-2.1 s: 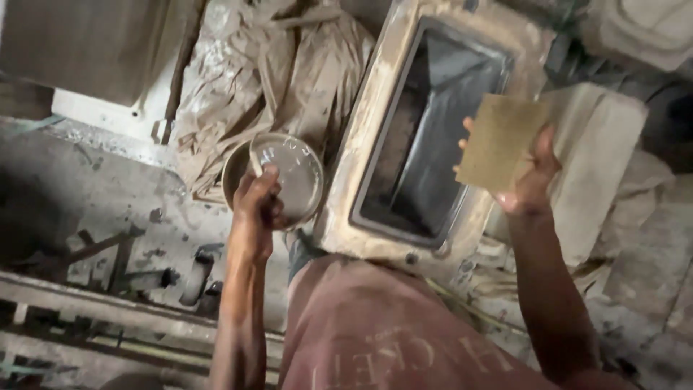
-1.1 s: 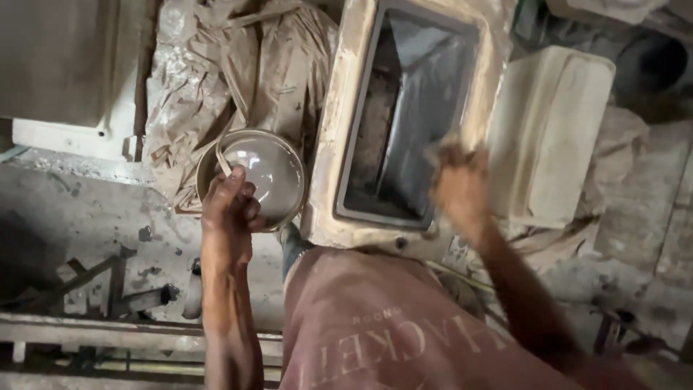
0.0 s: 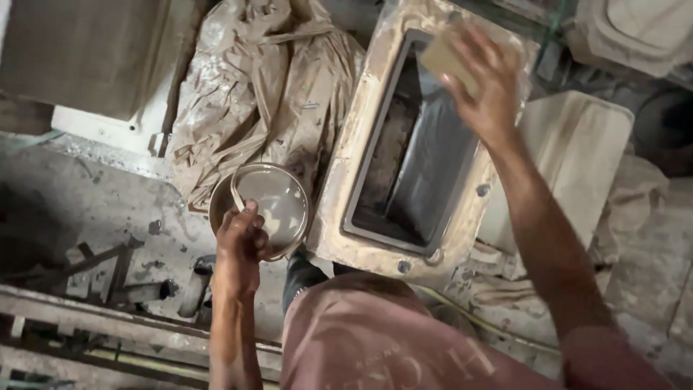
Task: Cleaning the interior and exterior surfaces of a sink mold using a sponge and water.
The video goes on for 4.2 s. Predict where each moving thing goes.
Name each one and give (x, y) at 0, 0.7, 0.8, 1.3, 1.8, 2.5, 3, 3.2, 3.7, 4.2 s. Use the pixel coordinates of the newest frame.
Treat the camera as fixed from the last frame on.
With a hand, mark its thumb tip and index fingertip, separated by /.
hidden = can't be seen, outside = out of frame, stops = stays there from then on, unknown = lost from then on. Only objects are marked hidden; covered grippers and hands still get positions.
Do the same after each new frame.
small round water bucket with handle: (261, 211) (260, 197) (254, 193) (227, 195) (228, 204) (251, 178) (254, 179) (251, 183) (260, 184) (263, 182)
yellowish rectangular sponge: (450, 61) (446, 211) (430, 240) (354, 234) hidden hidden (431, 16) (396, 53) (381, 249) (496, 174)
left hand: (246, 208)/(245, 212) (241, 193)/(242, 197) (241, 189)/(239, 194) (229, 189)/(234, 188) (210, 187)/(242, 194) (233, 153)/(262, 167) (223, 155)/(255, 168) (216, 162)/(249, 175) (227, 159)/(256, 176) (226, 162)/(259, 174)
right hand: (445, 77)/(457, 37) (440, 219)/(435, 209) (426, 250)/(435, 238) (362, 239)/(368, 229) (247, 210)/(252, 206) (232, 192)/(240, 180) (414, 40)/(432, 2) (390, 74)/(387, 52) (399, 259)/(382, 253) (488, 171)/(455, 139)

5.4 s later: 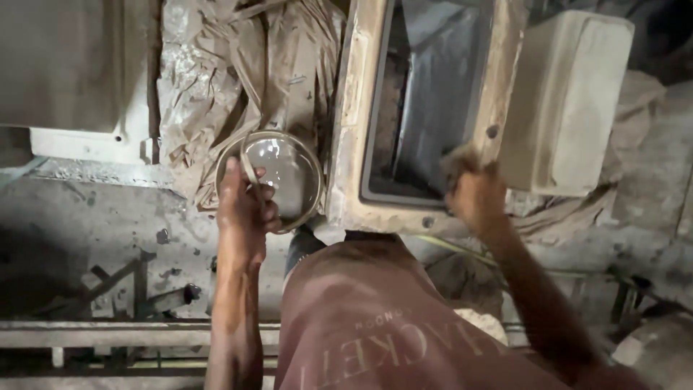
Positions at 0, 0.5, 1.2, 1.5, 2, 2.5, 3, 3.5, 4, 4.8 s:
small round water bucket with handle: (270, 181) (259, 191) (275, 197) (282, 197) (284, 188) (266, 191) (254, 211) (255, 194) (299, 97) (321, 19)
yellowish rectangular sponge: (460, 164) (485, 226) (376, 199) (450, 206) (467, 170) (464, 208) (440, 175) (406, 126) (351, 48) (378, 56)
left hand: (224, 167)/(260, 174) (221, 169)/(254, 180) (226, 190)/(261, 194) (231, 195)/(266, 197) (234, 182)/(268, 188) (233, 176)/(265, 185) (222, 188)/(259, 202) (211, 163)/(254, 171) (243, 46)/(275, 81) (335, 5)/(294, 16)
right hand: (455, 182)/(459, 165) (434, 226)/(432, 217) (389, 204)/(379, 190) (449, 206)/(445, 203) (473, 182)/(466, 172) (468, 199)/(460, 194) (259, 224)/(253, 182) (247, 161)/(248, 169) (366, 51)/(349, 15) (378, 55)/(375, 48)

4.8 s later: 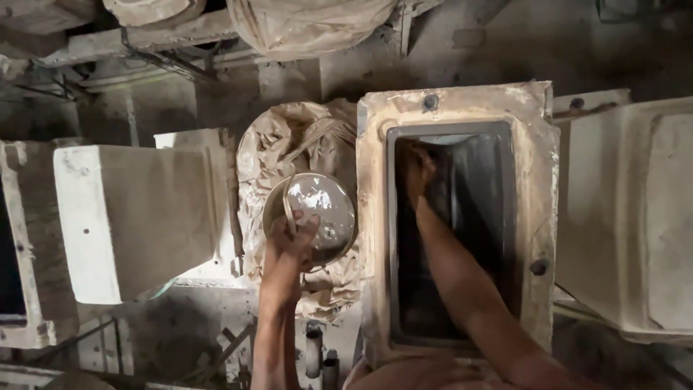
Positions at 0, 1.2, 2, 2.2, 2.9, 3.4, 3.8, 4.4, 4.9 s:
small round water bucket with handle: (310, 219) (311, 259) (311, 239) (310, 234) (305, 221) (270, 267) (254, 284) (259, 269) (269, 279)
yellowish rectangular sponge: (414, 157) (450, 247) (482, 147) (469, 149) (470, 156) hidden hidden hidden (442, 271)
left hand: (312, 220)/(293, 210) (308, 258)/(303, 245) (300, 242)/(299, 230) unknown
right hand: (413, 156)/(410, 150) (492, 215)/(435, 213) (468, 150)/(487, 146) (461, 147)/(463, 155) (490, 158)/(486, 150) (288, 249)/(296, 232) (290, 243)/(287, 231) (277, 267)/(286, 256) (443, 282)/(446, 266)

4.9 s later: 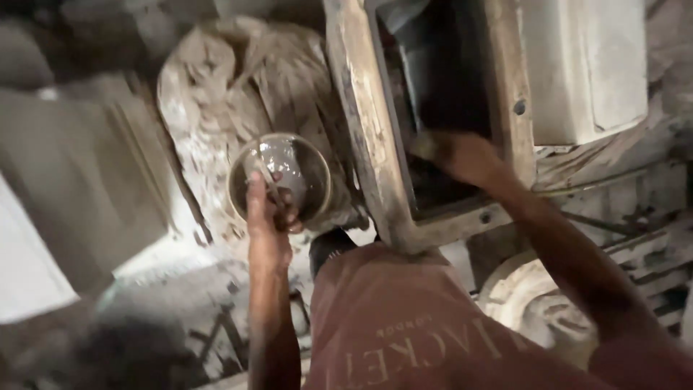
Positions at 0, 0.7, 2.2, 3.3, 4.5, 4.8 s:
small round water bucket with handle: (279, 182) (320, 214) (337, 198) (338, 209) (382, 342) (395, 338)
yellowish rectangular sponge: (427, 146) (468, 153) (415, 164) hidden hidden hidden
left hand: (251, 180)/(278, 181) (284, 232)/(310, 216) (296, 211)/(322, 204) (298, 219)/(323, 210) (357, 335)/(375, 317) (364, 339)/(382, 319)
right hand: (432, 155)/(428, 142) (472, 163)/(472, 163) (418, 163)/(407, 161) (403, 181)/(401, 180) (337, 303)/(332, 301) (349, 298)/(345, 296)

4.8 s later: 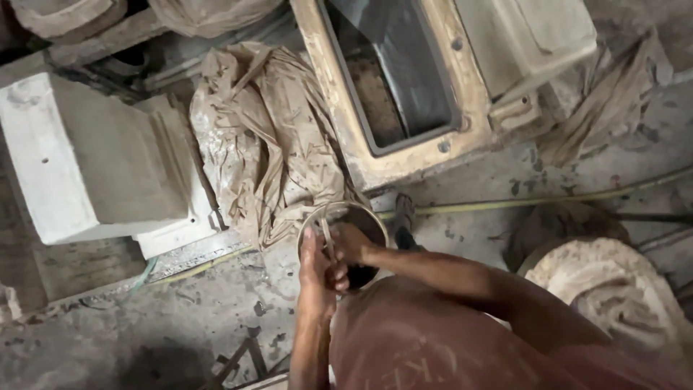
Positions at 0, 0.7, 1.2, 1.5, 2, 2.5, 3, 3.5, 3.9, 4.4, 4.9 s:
small round water bucket with handle: (343, 246) (312, 211) (318, 187) (316, 191) (309, 179) (281, 151) (280, 136) (291, 168) (296, 223) (371, 249) (536, 219)
yellowish rectangular sponge: hidden (359, 26) (392, 139) (422, 125) (403, 32) outside outside (445, 96) (406, 141) (404, 238) hidden
left hand: (304, 234)/(334, 233) (275, 214)/(304, 218) (264, 216)/(302, 205) (266, 222)/(302, 207) (260, 209)/(295, 199) (241, 166)/(271, 163) (237, 147)/(266, 148) (245, 172)/(280, 170) (266, 209)/(297, 214) (368, 228)/(382, 241) (540, 188)/(532, 210)
right hand: (329, 253)/(326, 252) (355, 43)/(353, 6) (389, 137)/(380, 134) (419, 135)/(417, 137) (415, 28)/(397, 30) outside (385, 8)/outside (441, 119)/(450, 111) (399, 134)/(395, 135) (403, 248)/(409, 215) (463, 218)/(460, 208)

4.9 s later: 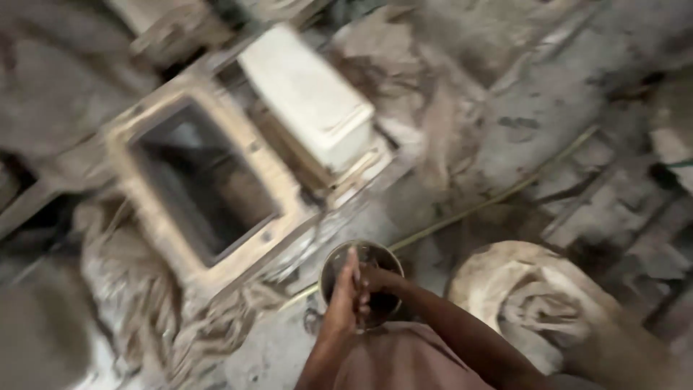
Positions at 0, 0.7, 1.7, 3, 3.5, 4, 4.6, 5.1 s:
small round water bucket with handle: (362, 284) (515, 123) outside outside outside outside outside outside
left hand: (349, 256)/(362, 273) (527, 84)/(521, 113) outside outside outside outside outside outside
right hand: (357, 280)/(355, 269) (472, 170)/(471, 164) outside outside outside outside outside outside

